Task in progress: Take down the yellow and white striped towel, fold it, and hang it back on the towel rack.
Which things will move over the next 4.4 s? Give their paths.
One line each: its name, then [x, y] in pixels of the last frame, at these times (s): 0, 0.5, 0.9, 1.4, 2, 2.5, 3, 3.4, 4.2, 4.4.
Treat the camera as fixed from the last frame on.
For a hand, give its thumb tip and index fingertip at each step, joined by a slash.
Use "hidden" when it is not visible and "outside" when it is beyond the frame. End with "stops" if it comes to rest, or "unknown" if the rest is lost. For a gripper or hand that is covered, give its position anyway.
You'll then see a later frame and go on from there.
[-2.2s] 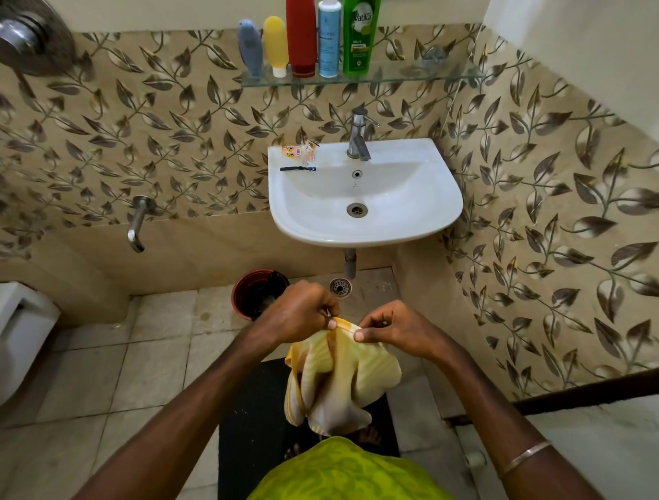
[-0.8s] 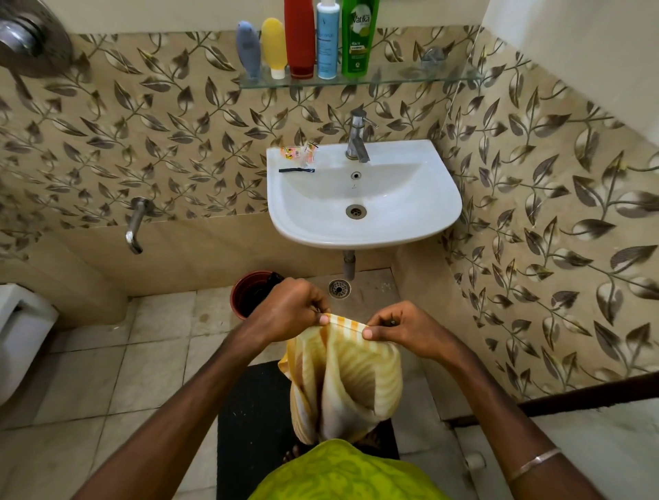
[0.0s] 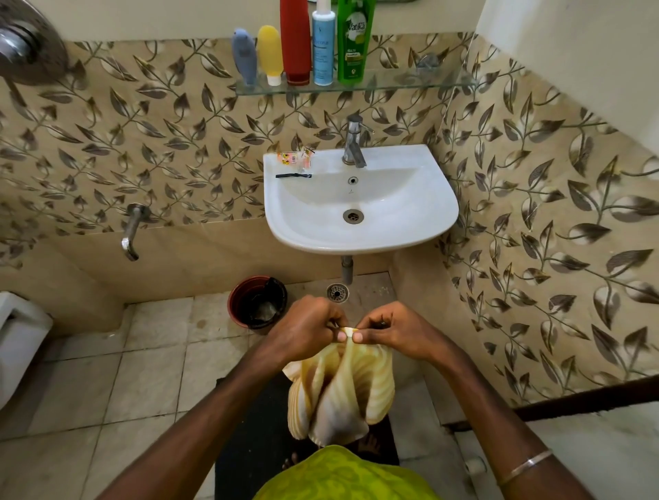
yellow and white striped towel: [341, 389] [343, 380] [333, 367] [323, 354] [337, 362] [349, 372] [344, 372] [329, 368] [343, 372] [346, 368]
left hand: [344, 335]/[348, 331] [329, 322]/[335, 318] [319, 313]/[322, 310] [308, 303]/[311, 302] [332, 306]/[337, 292] [335, 303]/[338, 287] [342, 309]/[340, 280] [329, 302]/[341, 289] [327, 291]/[333, 281] [329, 286]/[336, 279]
right hand: [354, 336]/[354, 336] [365, 335]/[363, 335] [376, 333]/[372, 333] [389, 335]/[383, 324] [371, 323]/[373, 313] [343, 307]/[344, 300] [336, 309]/[345, 305] [339, 322]/[339, 293] [338, 310]/[340, 309] [352, 308]/[348, 314]

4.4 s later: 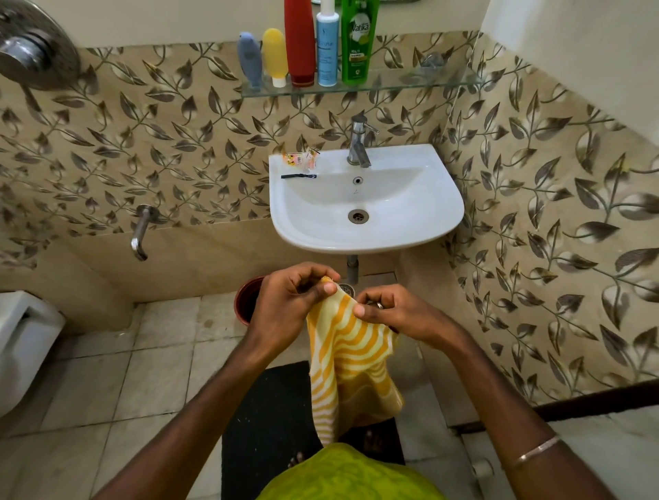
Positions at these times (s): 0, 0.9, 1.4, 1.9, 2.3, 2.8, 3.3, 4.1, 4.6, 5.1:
yellow and white striped towel: [348, 366] [345, 363] [338, 361] [336, 354] [343, 364] [346, 366] [339, 370] [347, 375] [343, 377] [347, 381]
left hand: [332, 284]/[338, 277] [353, 275]/[334, 275] [359, 301]/[356, 298] [332, 294]/[334, 289] [358, 318]/[359, 285] [352, 309]/[352, 302] [342, 311]/[348, 287] [354, 322]/[358, 315] [335, 315]/[340, 302] [359, 329]/[360, 318]
right hand: [355, 307]/[351, 312] [349, 300]/[346, 303] [360, 319]/[355, 310] [362, 316]/[361, 310] [354, 317]/[353, 312] [366, 333]/[365, 327] [357, 330]/[360, 326] [365, 340]/[364, 333] [360, 332]/[361, 327] [359, 338]/[359, 330]

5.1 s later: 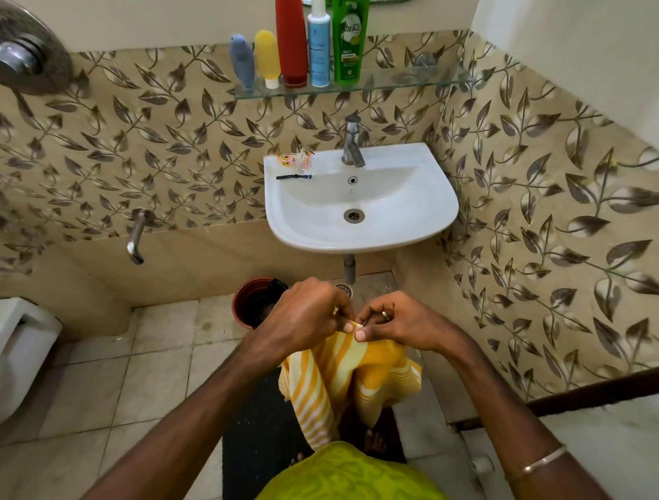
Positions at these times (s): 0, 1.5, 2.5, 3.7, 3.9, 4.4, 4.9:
yellow and white striped towel: [344, 378] [347, 383] [349, 388] [343, 395] [345, 398] [340, 390] [344, 390]
left hand: [354, 326]/[356, 316] [356, 330]/[355, 320] [360, 335]/[362, 313] [358, 345]/[366, 316] [358, 341]/[355, 331] [342, 335]/[341, 325] [367, 353]/[372, 311]
right hand: [355, 335]/[355, 327] [364, 351]/[360, 339] [356, 340]/[361, 327] [354, 345]/[356, 336] [362, 349]/[360, 337] [374, 349]/[374, 338] [355, 342]/[358, 336]

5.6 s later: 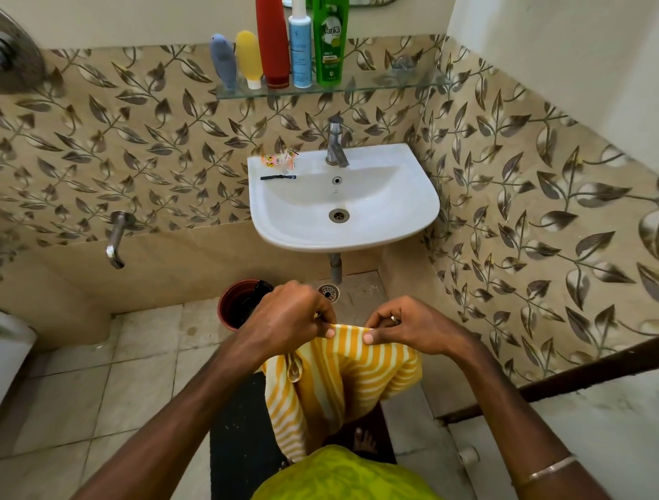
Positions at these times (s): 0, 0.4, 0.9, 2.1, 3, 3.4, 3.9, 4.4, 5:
yellow and white striped towel: [333, 383] [336, 385] [338, 381] [335, 372] [346, 374] [332, 373] [320, 372] [337, 368] [330, 355]
left hand: [336, 328]/[338, 318] [353, 347]/[360, 306] [346, 332]/[345, 324] [336, 318]/[339, 311] [353, 320]/[357, 314] [354, 314]/[355, 309] [344, 314]/[346, 309] [301, 261]/[283, 285] [329, 273]/[325, 273]
right hand: [364, 339]/[364, 333] [352, 337]/[352, 334] [371, 345]/[368, 338] [374, 330]/[372, 324] [373, 325]/[370, 317] [386, 308]/[376, 291] [386, 310]/[388, 300] [401, 314]/[394, 311] [363, 314]/[355, 307]

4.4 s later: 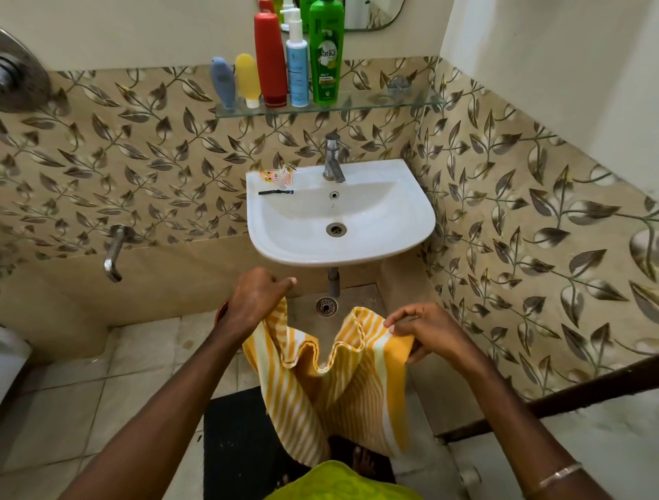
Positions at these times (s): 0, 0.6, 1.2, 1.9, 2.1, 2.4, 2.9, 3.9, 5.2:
yellow and white striped towel: [329, 387] [321, 373] [328, 374] [324, 370] [316, 361] [314, 356] [307, 337] [319, 325] [316, 338]
left hand: [294, 277]/[276, 301] [321, 290]/[318, 290] [330, 289]/[333, 280] [337, 297]/[340, 285] [323, 286]/[328, 274] [299, 269]/[305, 259] [269, 253]/[273, 240] [225, 253]/[230, 240] [242, 245]/[246, 236]
right hand: [394, 331]/[387, 328] [355, 331]/[348, 325] [336, 306]/[340, 305] [336, 311]/[349, 313] [336, 334]/[342, 336] [336, 356]/[343, 356] [361, 374]/[373, 371] [411, 290]/[413, 276] [398, 326]/[337, 295]

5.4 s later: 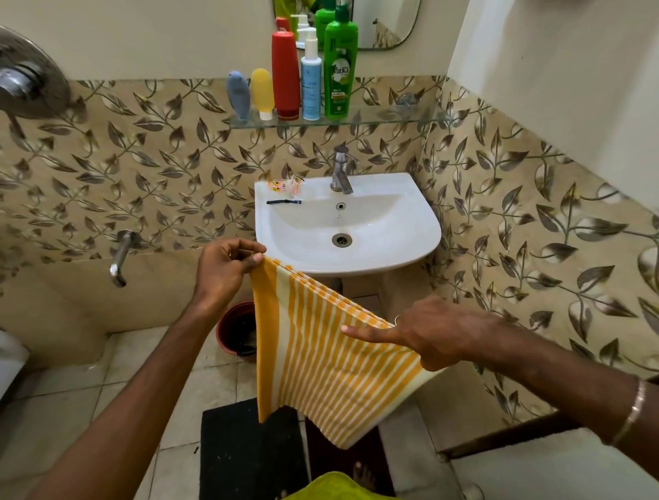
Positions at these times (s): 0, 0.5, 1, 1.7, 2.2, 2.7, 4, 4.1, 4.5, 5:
yellow and white striped towel: [329, 353] [335, 340] [363, 332] [344, 329] [332, 301] [369, 298] [349, 315] [345, 314] [383, 294] [473, 198]
left hand: [259, 255]/[263, 246] [299, 296]/[302, 286] [359, 314]/[355, 295] [345, 266]/[346, 251] [271, 245]/[300, 229] [353, 275]/[353, 256] [358, 286]/[351, 241] [349, 274]/[346, 239] [364, 259]/[334, 183] [440, 93]/[453, 66]
right hand: [408, 347]/[343, 319] [383, 339]/[369, 256] [364, 308]/[388, 241] [381, 281]/[389, 252] [359, 234]/[354, 226] [445, 181]/[401, 199] [418, 264]/[408, 244] [415, 280]/[417, 237] [432, 245]/[435, 222] [552, 145]/[577, 116]

